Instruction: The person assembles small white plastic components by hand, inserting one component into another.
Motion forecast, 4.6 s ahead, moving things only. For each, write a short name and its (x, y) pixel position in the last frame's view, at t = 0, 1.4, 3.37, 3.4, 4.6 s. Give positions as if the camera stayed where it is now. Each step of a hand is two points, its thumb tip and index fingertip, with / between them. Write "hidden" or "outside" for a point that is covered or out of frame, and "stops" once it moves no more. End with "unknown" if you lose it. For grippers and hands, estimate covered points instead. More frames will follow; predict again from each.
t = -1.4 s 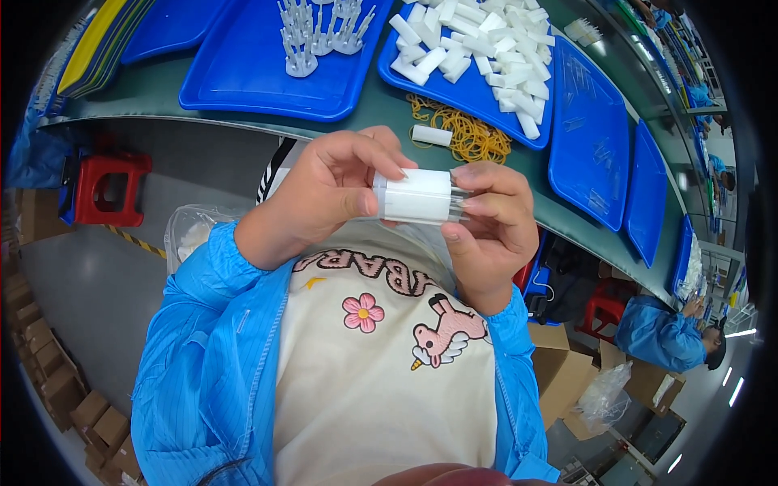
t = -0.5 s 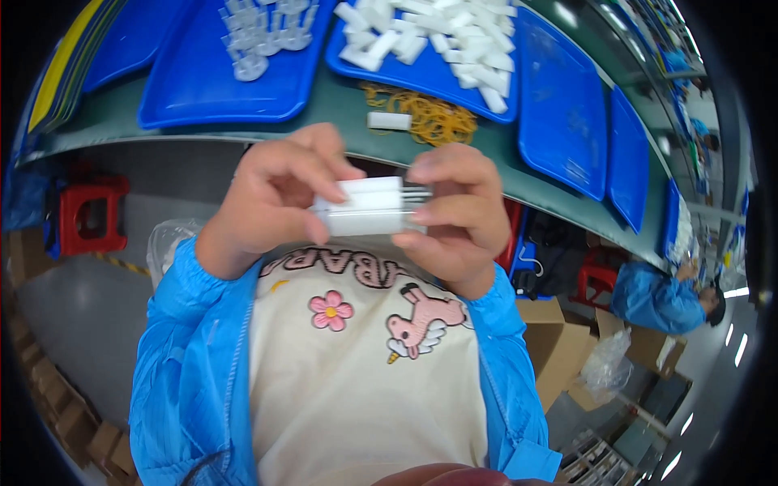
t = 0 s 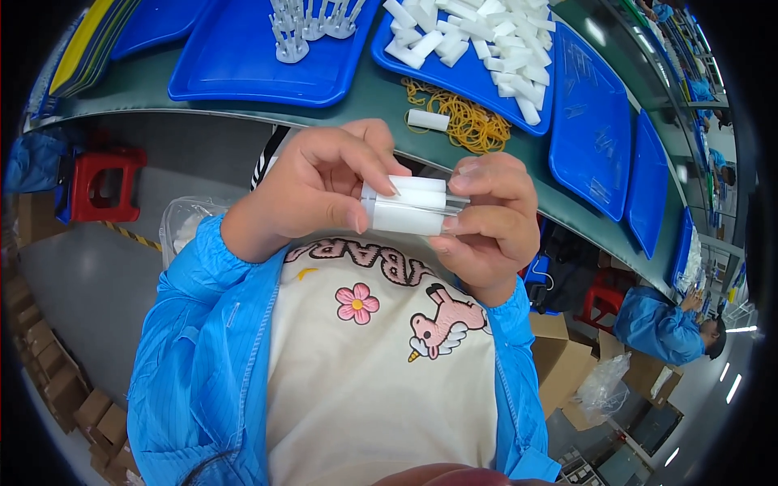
white pronged holder with foam pieces: (407, 205) (401, 179) (387, 240) (386, 238) (405, 241)
clear plastic piece: hidden hidden (404, 247) (401, 246) (423, 237)
left hand: (362, 240)/(385, 190) (355, 145)/(386, 152) (361, 198)/(385, 205) (352, 201)/(376, 206) (385, 193)/(409, 207)
right hand: (419, 242)/(449, 224) (555, 183)/(577, 164) (434, 258)/(434, 250) (432, 253)/(431, 247) (427, 259)/(439, 263)

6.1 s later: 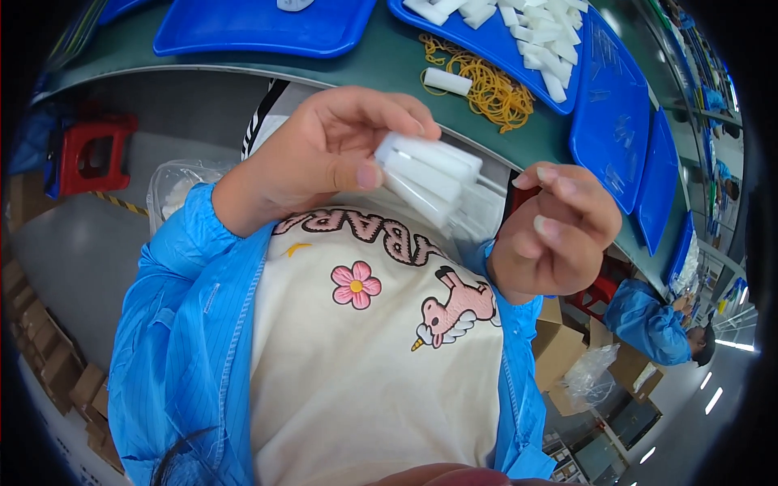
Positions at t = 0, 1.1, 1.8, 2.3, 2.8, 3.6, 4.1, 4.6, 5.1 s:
white pronged holder with foam pieces: (425, 176) (412, 164) (415, 169) (407, 172) (403, 177) (374, 126) (396, 104) (420, 132) (413, 148)
clear plastic piece: hidden hidden hidden hidden hidden hidden hidden (608, 137) (507, 159)
left hand: (377, 185)/(412, 133) (370, 191)/(361, 160) (372, 201)/(360, 174) (366, 208)/(351, 175) (361, 208)/(346, 175) (331, 168)/(331, 101) (348, 116)/(365, 76) (380, 144)/(395, 107) (374, 163)/(380, 122)
right hand: (485, 247)/(530, 230) (433, 216)/(479, 198) (435, 223)/(484, 205) (429, 217)/(468, 206) (424, 223)/(459, 215) (621, 175)/(643, 173) (606, 169)/(612, 155) (615, 155)/(629, 135) (523, 178)/(534, 151)

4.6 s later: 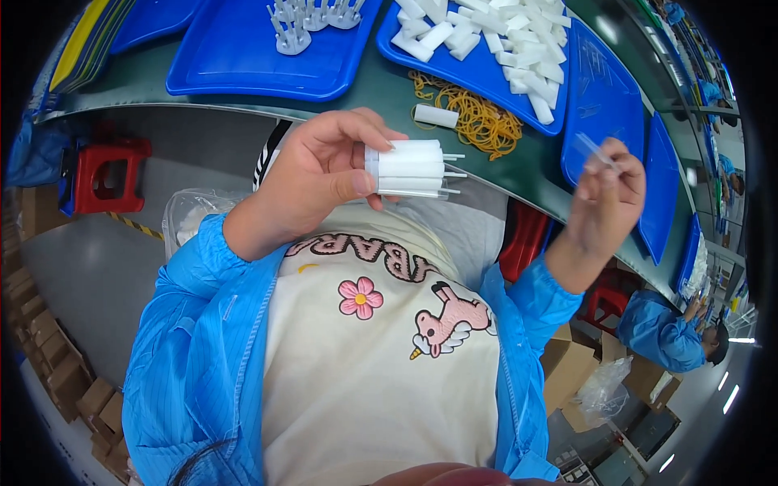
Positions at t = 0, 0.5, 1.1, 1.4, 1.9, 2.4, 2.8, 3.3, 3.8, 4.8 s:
white pronged holder with foam pieces: (407, 168) (401, 183) (403, 181) (402, 180) (401, 177) (402, 179) (394, 187) (398, 170) (398, 180) (388, 183)
clear plastic piece: (598, 153) (494, 187) (463, 188) (461, 189) (462, 189) (465, 182) (455, 188) (453, 180) (453, 187) (443, 193)
left hand: (370, 182)/(384, 145) (364, 199)/(372, 160) (366, 195)/(376, 157) unknown
right hand: (607, 171)/(619, 148) (509, 204)/(521, 176) (478, 210)/(489, 187) (474, 209)/(489, 186) (469, 208)/(479, 200) (461, 201)/(479, 203) (459, 204)/(474, 202) (462, 200)/(484, 181) (457, 205)/(483, 195) (452, 212)/(471, 194)

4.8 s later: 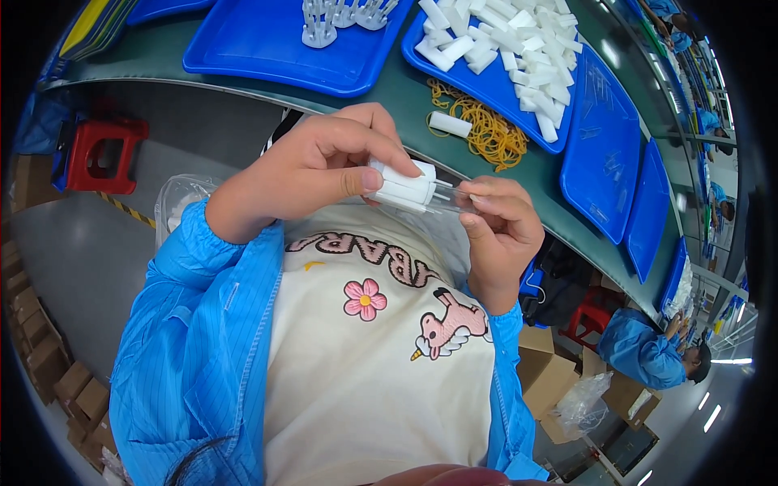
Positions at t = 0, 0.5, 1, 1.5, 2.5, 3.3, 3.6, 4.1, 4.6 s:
white pronged holder with foam pieces: (402, 185) (414, 165) (411, 170) (408, 172) (414, 192) (403, 154) (406, 148) (414, 160) (421, 182)
clear plastic piece: hidden hidden hidden hidden hidden hidden hidden (580, 166) (485, 192)
left hand: (379, 189)/(409, 178) (388, 203)/(411, 175) (383, 212)/(397, 173) (379, 210)/(392, 167) (384, 250)/(400, 191) (367, 193)/(380, 134) (383, 159)/(399, 117) (388, 173)/(412, 132) (392, 218)/(418, 164)
right hand: (457, 218)/(477, 202) (469, 216)/(497, 194) (464, 220)/(486, 215) (457, 224)/(478, 216) (450, 210)/(480, 176) (622, 176)/(634, 167) (602, 164)/(616, 164) (589, 179)/(587, 154) (504, 203)/(509, 174)

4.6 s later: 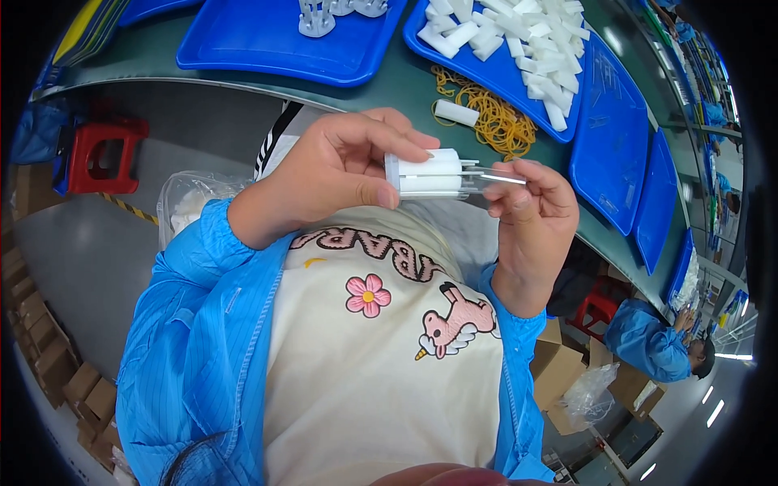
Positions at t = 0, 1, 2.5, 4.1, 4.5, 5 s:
white pronged holder with foam pieces: (425, 174) (410, 179) (406, 174) (413, 180) (423, 175) (432, 189)
clear plastic piece: (492, 182) (463, 187) (457, 185) (455, 186) (455, 179) (451, 200)
left hand: (396, 213)/(422, 156) (389, 218)/(412, 174) (391, 178)/(402, 172) (386, 208)/(417, 174) (396, 226)/(426, 165) (391, 176)/(418, 160)
right hand: (512, 194)/(517, 164) (483, 199)/(492, 176) (465, 198)/(483, 178) (468, 195)/(482, 166) (436, 190)/(477, 156) (458, 218)/(486, 188)

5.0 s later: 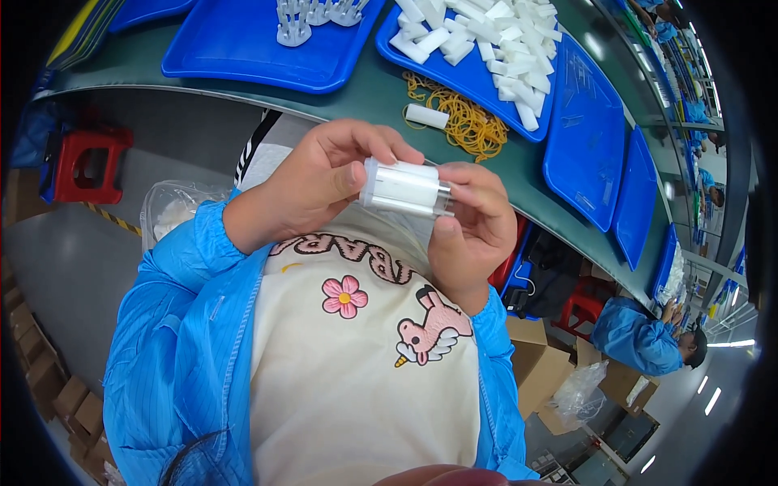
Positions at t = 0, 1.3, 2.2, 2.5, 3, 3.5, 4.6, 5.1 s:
white pronged holder with foam pieces: (402, 188) (366, 175) (388, 155) (392, 169) (387, 180) (387, 178) (394, 181) (355, 128)
clear plastic piece: hidden hidden (609, 195) (506, 185) (457, 192) (442, 184) (412, 188) hidden
left hand: (360, 175)/(388, 161) (311, 178)/(352, 146) (355, 163)/(377, 127) (355, 197)/(381, 147) (352, 211)/(371, 160) (366, 215)/(391, 168) (363, 234)/(389, 174) (317, 130)/(344, 94)
right hand: (430, 216)/(457, 186) (531, 187)/(549, 178) (608, 183)/(618, 176) (523, 203)/(539, 175) (459, 210)/(482, 183) (448, 205)/(475, 182) (394, 210)/(428, 170) (601, 191)/(612, 184)

